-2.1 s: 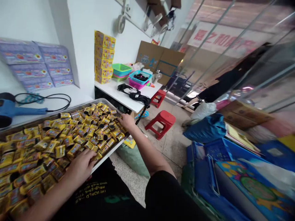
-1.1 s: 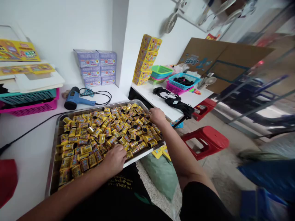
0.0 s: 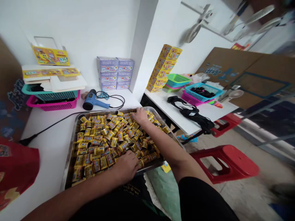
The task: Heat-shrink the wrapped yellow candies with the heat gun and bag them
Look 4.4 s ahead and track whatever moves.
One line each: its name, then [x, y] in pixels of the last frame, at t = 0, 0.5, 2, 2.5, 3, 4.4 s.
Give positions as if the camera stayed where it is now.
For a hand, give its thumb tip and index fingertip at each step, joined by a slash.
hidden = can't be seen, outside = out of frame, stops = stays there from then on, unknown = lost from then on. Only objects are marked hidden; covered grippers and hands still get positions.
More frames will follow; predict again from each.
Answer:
left hand: [160, 170]/[157, 169] [160, 170]/[157, 170] [95, 171]/[86, 163] [93, 172]/[86, 164] stops

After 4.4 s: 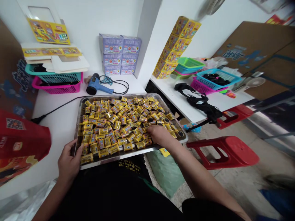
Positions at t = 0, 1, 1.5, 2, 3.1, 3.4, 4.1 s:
metal tray of yellow wrapped candies: [127, 126] [128, 127] [128, 127] [128, 127] [128, 122] [131, 126] [139, 127]
left hand: [102, 148]/[96, 143] [148, 138]/[151, 135] [135, 142]/[141, 142] [141, 126]/[141, 125] [100, 134]/[104, 136] [92, 141]/[98, 141] [92, 168]/[95, 146]
right hand: [175, 136]/[172, 137] [157, 121]/[152, 118] [153, 128]/[148, 126] [146, 125]/[146, 121] [192, 122]/[190, 124] [189, 120]/[190, 117] [144, 98]/[144, 99]

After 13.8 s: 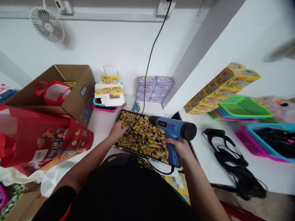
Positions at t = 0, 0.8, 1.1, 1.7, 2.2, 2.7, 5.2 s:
blue corded heat gun: [171, 128] [170, 126] [137, 117] [105, 115] [99, 118] [172, 119] [152, 130]
left hand: [148, 131]/[145, 129] [204, 148]/[205, 151] [172, 137]/[167, 141] [144, 120]/[142, 119] [131, 115]/[131, 117] [210, 155]/[209, 144] unknown
right hand: [184, 142]/[188, 144] [194, 136]/[200, 145] unknown

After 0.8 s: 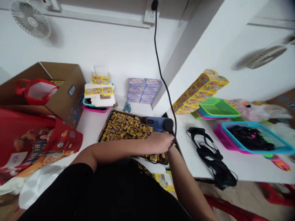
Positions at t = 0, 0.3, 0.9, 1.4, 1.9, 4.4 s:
blue corded heat gun: [158, 125] [126, 117] [91, 115] [84, 117] [158, 117] [141, 130]
left hand: [188, 145]/[188, 148] [159, 135]/[154, 139] [132, 119]/[131, 118] [120, 114]/[119, 116] [189, 148]/[190, 140] unknown

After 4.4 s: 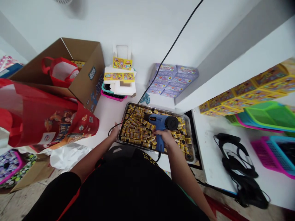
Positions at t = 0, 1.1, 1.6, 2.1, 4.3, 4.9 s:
blue corded heat gun: [161, 122] [159, 113] [146, 111] [189, 125] [193, 132] [181, 141]
right hand: [176, 134]/[177, 134] [172, 120]/[175, 119] [162, 127]/[164, 125] [202, 135]/[206, 137] [204, 145]/[205, 145] [195, 162]/[198, 162]

